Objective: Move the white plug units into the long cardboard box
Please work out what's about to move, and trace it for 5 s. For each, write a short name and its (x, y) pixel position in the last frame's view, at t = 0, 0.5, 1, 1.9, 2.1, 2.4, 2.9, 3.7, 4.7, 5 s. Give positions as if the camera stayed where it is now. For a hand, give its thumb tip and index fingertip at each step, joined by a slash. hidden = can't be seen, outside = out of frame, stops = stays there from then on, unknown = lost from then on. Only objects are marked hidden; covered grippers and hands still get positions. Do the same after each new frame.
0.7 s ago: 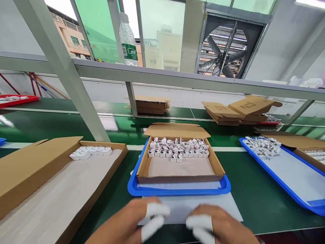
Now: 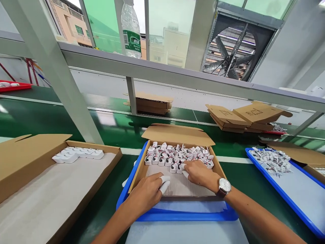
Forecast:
white plug unit: (180, 168) (179, 173) (169, 173) (173, 185) (174, 194) (173, 194) (173, 196) (172, 192) stops
left hand: (162, 183)/(168, 186) (169, 184)/(172, 167) (164, 186)/(169, 172) (171, 197)/(177, 179) (172, 205)/(180, 187) (171, 202)/(179, 185) (171, 201)/(176, 186) (169, 195)/(175, 182) (169, 194)/(173, 186) (170, 194)/(173, 185)
right hand: (190, 171)/(188, 174) (190, 181)/(186, 184) (182, 192)/(165, 181) (187, 182)/(183, 168) (186, 194)/(181, 180) (182, 203)/(175, 194) (176, 202)/(173, 192) (176, 196)/(174, 178) (175, 193)/(169, 181) (175, 190)/(172, 177)

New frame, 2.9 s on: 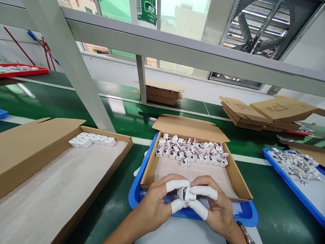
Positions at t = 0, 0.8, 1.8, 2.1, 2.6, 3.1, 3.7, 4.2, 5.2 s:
white plug unit: (186, 194) (186, 189) (185, 189) (187, 187) (185, 188) (184, 187) (186, 188) stops
left hand: (187, 201)/(193, 186) (186, 195)/(191, 181) (184, 193)/(189, 185) (185, 192)/(188, 184) (184, 192)/(190, 178) (184, 195)/(191, 178) (185, 192)/(193, 178) (184, 193)/(193, 181) (185, 193)/(195, 183)
right hand: (191, 202)/(190, 193) (192, 196)/(190, 177) (190, 193)/(184, 178) (191, 189)/(187, 175) (193, 188)/(188, 173) (191, 190)/(187, 173) (191, 193)/(188, 175) (191, 194)/(188, 178) (191, 192)/(189, 172)

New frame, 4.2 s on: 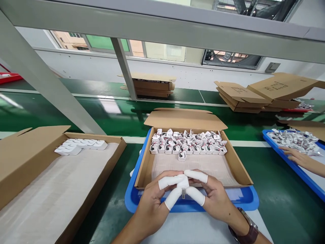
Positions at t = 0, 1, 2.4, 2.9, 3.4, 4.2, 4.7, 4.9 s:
white plug unit: (183, 184) (184, 183) (182, 183) (177, 185) (181, 184) (185, 186) stops
left hand: (180, 190)/(187, 177) (182, 190)/(190, 179) (182, 191)/(184, 174) (182, 195)/(181, 173) (179, 190)/(188, 175) (180, 191)/(188, 180) (182, 193)/(190, 179) (183, 193)/(190, 178)
right hand: (188, 190)/(183, 174) (188, 188)/(184, 167) unknown

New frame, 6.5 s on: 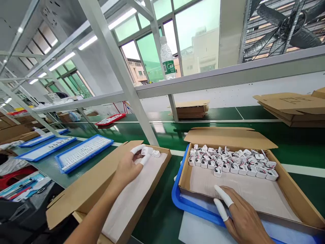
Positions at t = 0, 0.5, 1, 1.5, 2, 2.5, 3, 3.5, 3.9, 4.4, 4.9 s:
white plug unit: (146, 152) (157, 154) (153, 156) hidden hidden hidden hidden hidden hidden hidden hidden
white plug unit: (218, 171) (218, 171) (218, 171) (218, 171) (219, 169) (216, 164) (220, 184) (218, 185) (217, 186) (219, 188) (222, 190)
left hand: (147, 156)/(146, 147) (162, 157)/(161, 154) (155, 157)/(159, 155) (161, 172)/(164, 168) (222, 174)/(218, 167) (222, 169)/(222, 161) (231, 196)/(230, 178) (219, 185)/(220, 179) (218, 186)/(218, 177) (217, 190)/(218, 177) (217, 196)/(222, 183)
right hand: (223, 205)/(217, 188) (223, 206)/(215, 191) (230, 209)/(216, 198) (228, 208)/(215, 201) (227, 207)/(214, 200) (219, 202)/(214, 198) (232, 189)/(225, 174) (229, 193)/(223, 181) (228, 196)/(220, 182) (226, 198)/(220, 181) (225, 192)/(219, 179)

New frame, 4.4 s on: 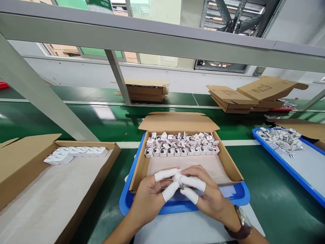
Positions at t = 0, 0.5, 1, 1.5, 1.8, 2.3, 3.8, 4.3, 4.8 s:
white plug unit: (179, 181) (183, 182) (183, 182) (181, 180) (176, 176) (174, 177) (96, 163) hidden hidden
left hand: (178, 185)/(179, 170) (178, 192)/(184, 177) (180, 187)/(185, 176) (181, 190)/(184, 171) (178, 185)/(177, 166) (181, 182)/(177, 165) (106, 163)/(105, 159) (106, 171)/(102, 170) (111, 170)/(108, 166)
right hand: (186, 190)/(181, 177) (186, 185)/(180, 173) (185, 186)/(179, 173) (184, 184)/(183, 165) (193, 189)/(188, 177) (180, 207)/(168, 203) unknown

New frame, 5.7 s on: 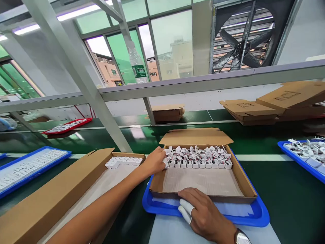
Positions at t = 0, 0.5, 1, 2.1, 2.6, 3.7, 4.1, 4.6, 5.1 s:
white plug unit: (166, 163) (178, 173) hidden (184, 186) (183, 189) (182, 185) (185, 187) stops
left hand: (164, 160)/(165, 160) (175, 177)/(174, 172) unknown
right hand: (184, 208)/(183, 214) (183, 206)/(184, 209) (179, 207)/(183, 202) (188, 182)/(185, 176) (189, 195)/(178, 185) (186, 195)/(178, 180) (188, 189)/(183, 175) (187, 190)/(181, 176) (186, 187)/(186, 172)

